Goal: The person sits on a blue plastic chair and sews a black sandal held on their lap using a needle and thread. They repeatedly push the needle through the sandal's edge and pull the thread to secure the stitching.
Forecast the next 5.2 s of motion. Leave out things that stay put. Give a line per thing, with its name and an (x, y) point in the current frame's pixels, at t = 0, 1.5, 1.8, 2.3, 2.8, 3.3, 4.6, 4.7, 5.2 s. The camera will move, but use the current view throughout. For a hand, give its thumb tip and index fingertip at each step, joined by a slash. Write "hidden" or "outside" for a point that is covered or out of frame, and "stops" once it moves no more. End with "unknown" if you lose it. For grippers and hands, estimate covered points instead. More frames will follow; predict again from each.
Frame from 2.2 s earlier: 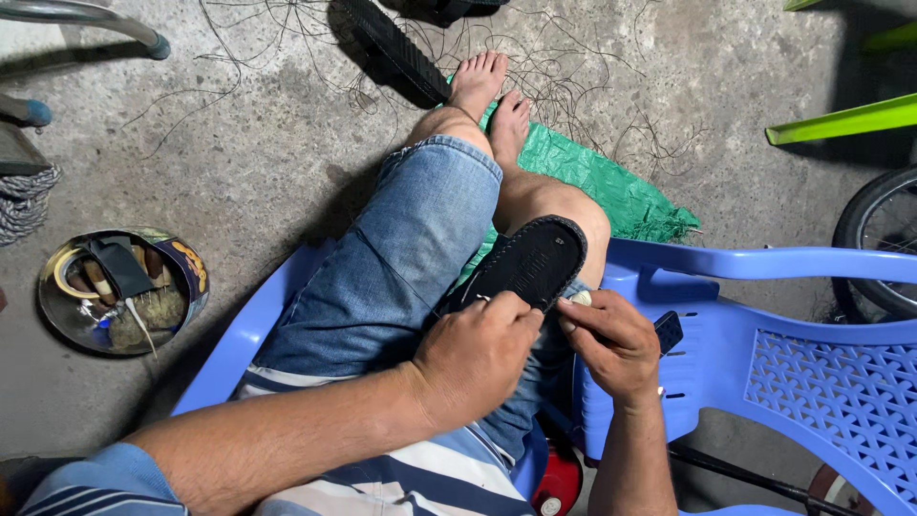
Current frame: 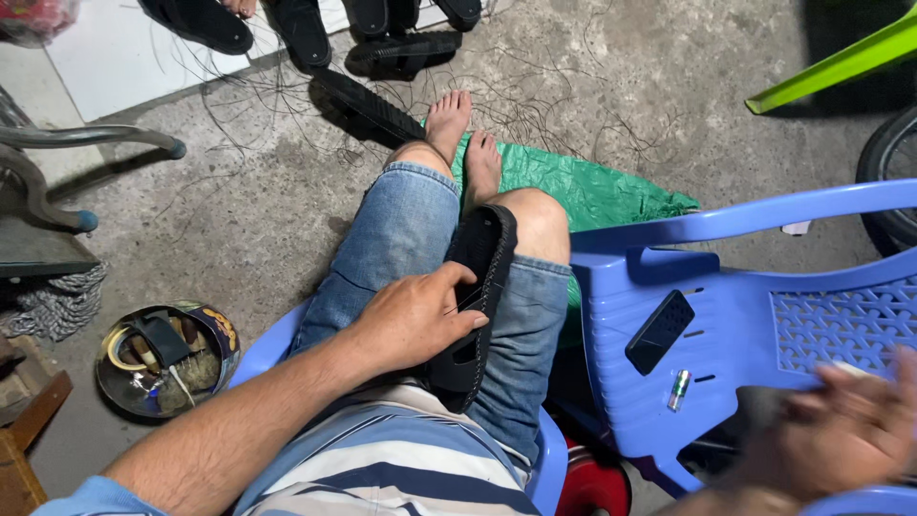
black sandal: (473, 304) (419, 176) (455, 166) (442, 169) (431, 168) (436, 65) (467, 299) (465, 296) (462, 294)
sewing awl with pale wooden handle: (848, 373) (461, 332) (469, 323) (465, 323) (460, 331) (577, 284) (528, 233) (522, 230) (503, 209)
left hand: (482, 319)/(473, 281) (390, 299)/(389, 292) (378, 293)/(388, 286) (341, 218)/(349, 225) (419, 246)/(415, 220) (443, 184)/(406, 229) (180, 408)/(202, 407) (91, 411)/(126, 395) (352, 334)/(361, 300)
right hand: (854, 387)/(853, 374) (463, 283)/(470, 270) (471, 277)/(486, 248) (464, 275)/(479, 247) (465, 275)/(475, 267) (547, 264)/(543, 250) (513, 238)/(518, 204) (498, 233)/(510, 200) (484, 216)/(491, 191)

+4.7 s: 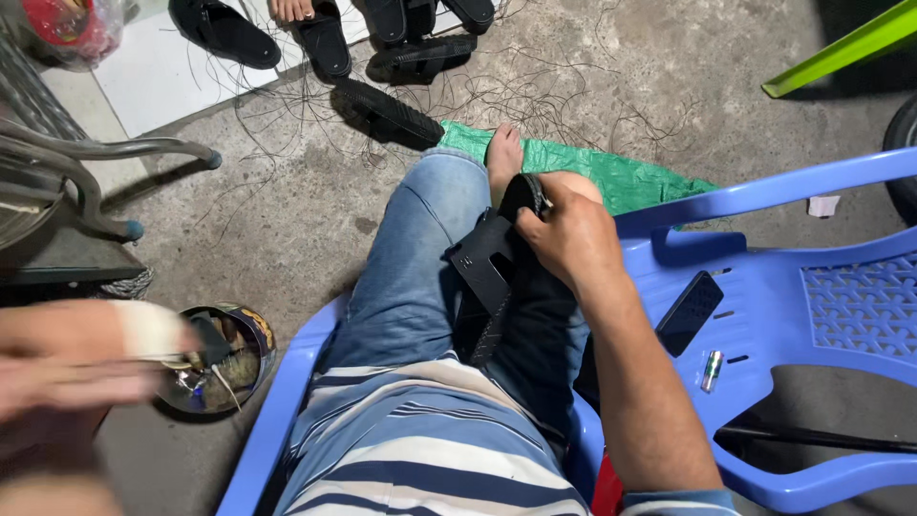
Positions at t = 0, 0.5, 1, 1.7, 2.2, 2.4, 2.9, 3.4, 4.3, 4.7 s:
black sandal: (496, 267) (492, 266) (506, 256) (489, 252) (485, 254) (485, 254) (485, 254) (485, 254) (491, 244) (495, 245)
sewing awl with pale wooden handle: (545, 206) (525, 188) (522, 233) (516, 303) (816, 395) (841, 410) (542, 291) (547, 304) (535, 287) (533, 289)
left hand: (165, 375)/(195, 362) (390, 308)/(397, 277) (479, 320)/(477, 313) (606, 467)/(593, 481) (520, 352)/(495, 349) (449, 311)/(440, 266) (446, 319)/(446, 301) (425, 361)/(421, 337) (495, 315)/(482, 283) (497, 314)/(490, 283)
right hand: (521, 210)/(531, 180) (507, 195)/(512, 172) (533, 241)/(547, 192) (501, 303)/(495, 278) (831, 356)/(827, 346) (737, 375)/(735, 357) (513, 325)/(519, 293) (534, 322)/(537, 309) (526, 311)/(507, 294) (529, 313)/(507, 294)

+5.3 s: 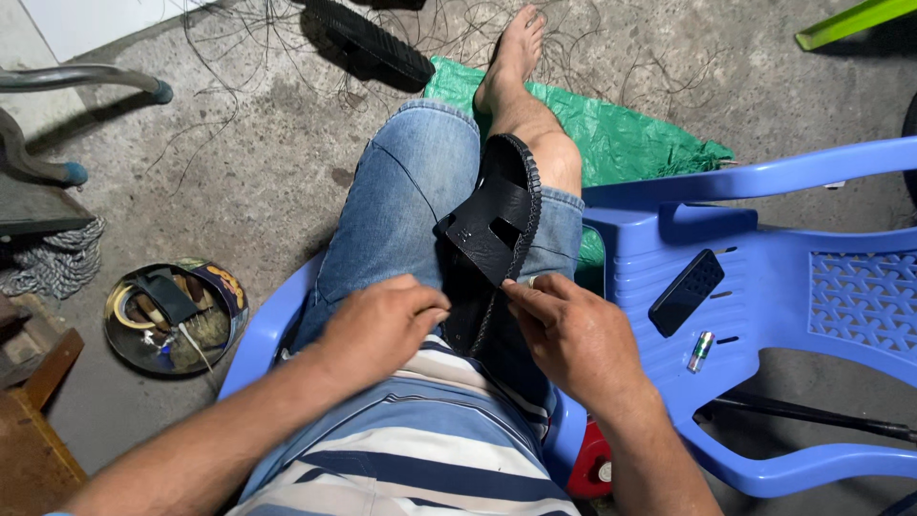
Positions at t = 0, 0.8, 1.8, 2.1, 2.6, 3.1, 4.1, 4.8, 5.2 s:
sewing awl with pale wooden handle: (529, 284) (526, 283) (581, 295) (554, 317) (524, 307) (534, 311) (554, 318) (645, 315) (542, 287)
left hand: (442, 314)/(448, 308) (458, 339)/(462, 332) (491, 317)/(497, 273) (487, 298)/(495, 289) (486, 323)/(491, 317) (466, 330)/(478, 323) (477, 309)/(471, 286) (348, 288)/(342, 258) (485, 322)/(467, 266)
right hand: (518, 312)/(503, 291) (521, 312)/(506, 291) (575, 335)/(543, 288) (520, 323)/(522, 266) (513, 311)/(518, 303) (902, 328)/(880, 323) (523, 308)/(512, 295) (624, 350)/(615, 311) (528, 317)/(515, 294)

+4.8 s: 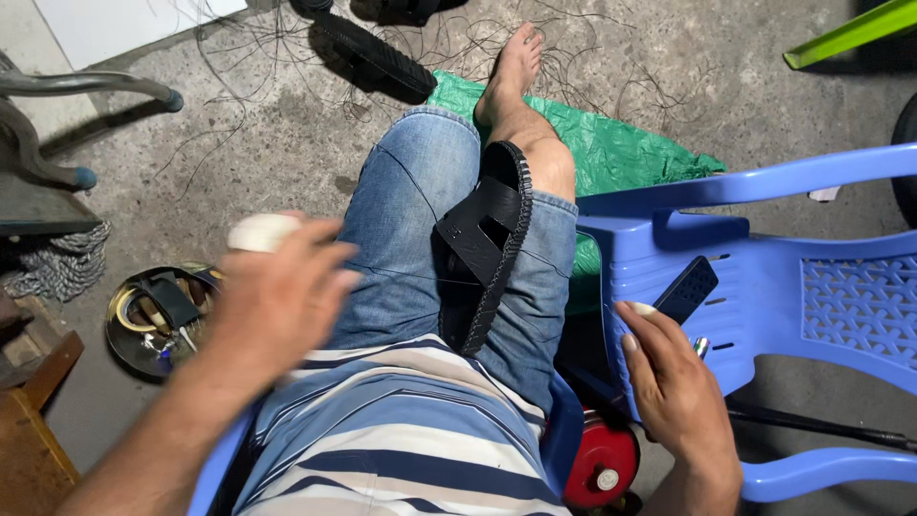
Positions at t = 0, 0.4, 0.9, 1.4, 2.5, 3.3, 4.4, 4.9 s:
black sandal: (483, 247) (488, 241) (493, 235) (506, 217) (493, 238) stops
sewing awl with pale wooden handle: (640, 310) (541, 281) (542, 281) (548, 280) (531, 276) (580, 289) hidden (550, 300)
left hand: (354, 278)/(348, 249) (486, 315)/(469, 261) (490, 305)/(482, 260) (512, 302)/(523, 263) (463, 287)/(452, 267) (513, 310)/(523, 285) (475, 313)/(489, 304) (465, 315)/(472, 319)
right hand: (621, 343)/(611, 306) (528, 310)/(515, 288) (532, 311)/(508, 283) (535, 301)/(525, 281) (525, 299)/(508, 280) (577, 323)/(549, 283) unknown

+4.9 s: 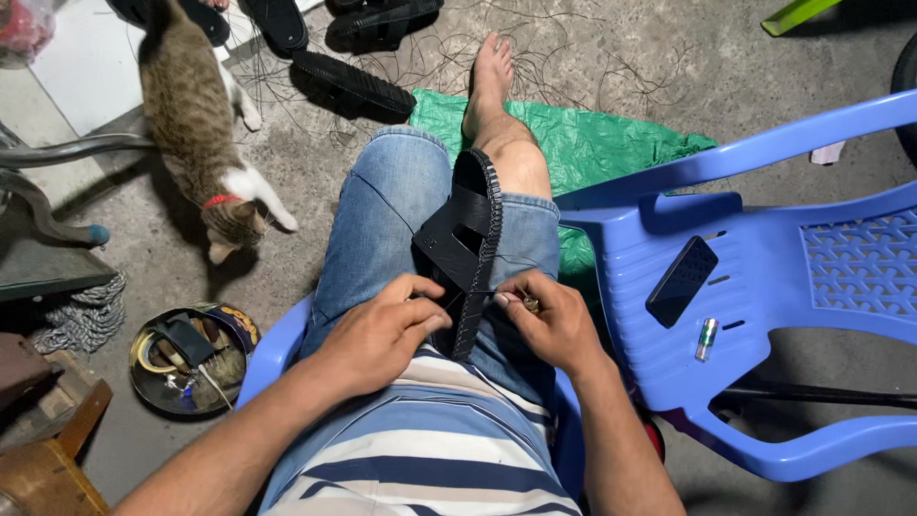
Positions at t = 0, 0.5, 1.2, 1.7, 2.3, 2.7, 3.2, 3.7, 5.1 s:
sewing awl with pale wooden handle: (529, 301) (539, 303) (513, 281) (512, 276) (508, 276) (508, 276) (514, 285) (520, 294) (525, 298)
left hand: (438, 326)/(448, 329) (455, 309)/(460, 286) (420, 314)/(415, 263) (466, 312)/(458, 277) (417, 335)/(425, 326) (440, 294)/(432, 278) (449, 300)/(469, 277) (476, 292)/(481, 285) (438, 352)/(447, 326)
right hand: (501, 302)/(501, 292) (498, 296)/(497, 290) (505, 313)/(485, 292) (508, 305)/(486, 286) (496, 302)/(484, 285) (494, 299)/(485, 284) (560, 313)/(531, 275) (506, 303)/(501, 278) (493, 294)/(490, 288)

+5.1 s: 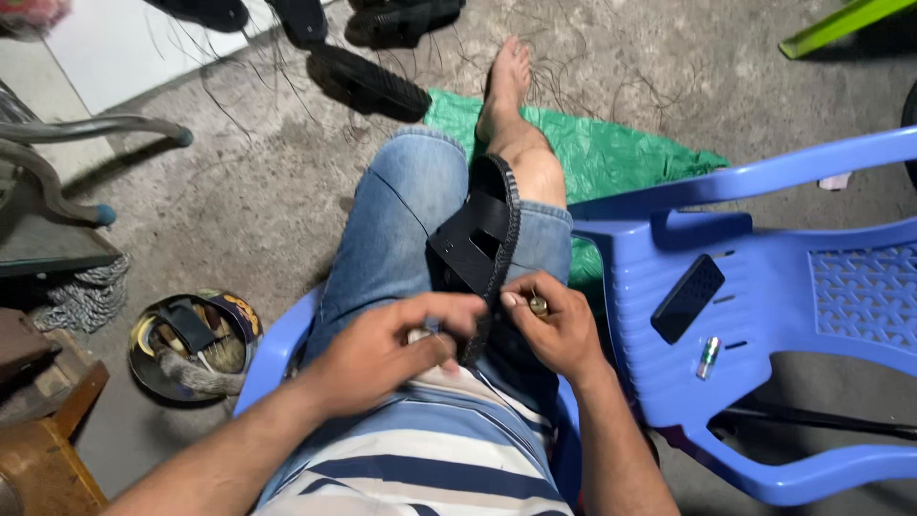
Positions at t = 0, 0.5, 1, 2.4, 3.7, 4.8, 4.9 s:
sewing awl with pale wooden handle: (537, 304) (535, 318) (526, 303) (526, 278) (589, 287) (875, 343) (887, 312)
left hand: (454, 354)/(463, 328) (440, 312)/(459, 294) (420, 306)/(429, 273) (457, 302)/(462, 286) (479, 306)/(497, 273) (470, 315)/(483, 307) (469, 312)/(475, 303)
right hand: (506, 297)/(503, 291) (499, 308)/(497, 297) (537, 331)/(519, 300) (514, 299)/(505, 288) (584, 323)/(555, 280) outside (835, 294)/(855, 287)

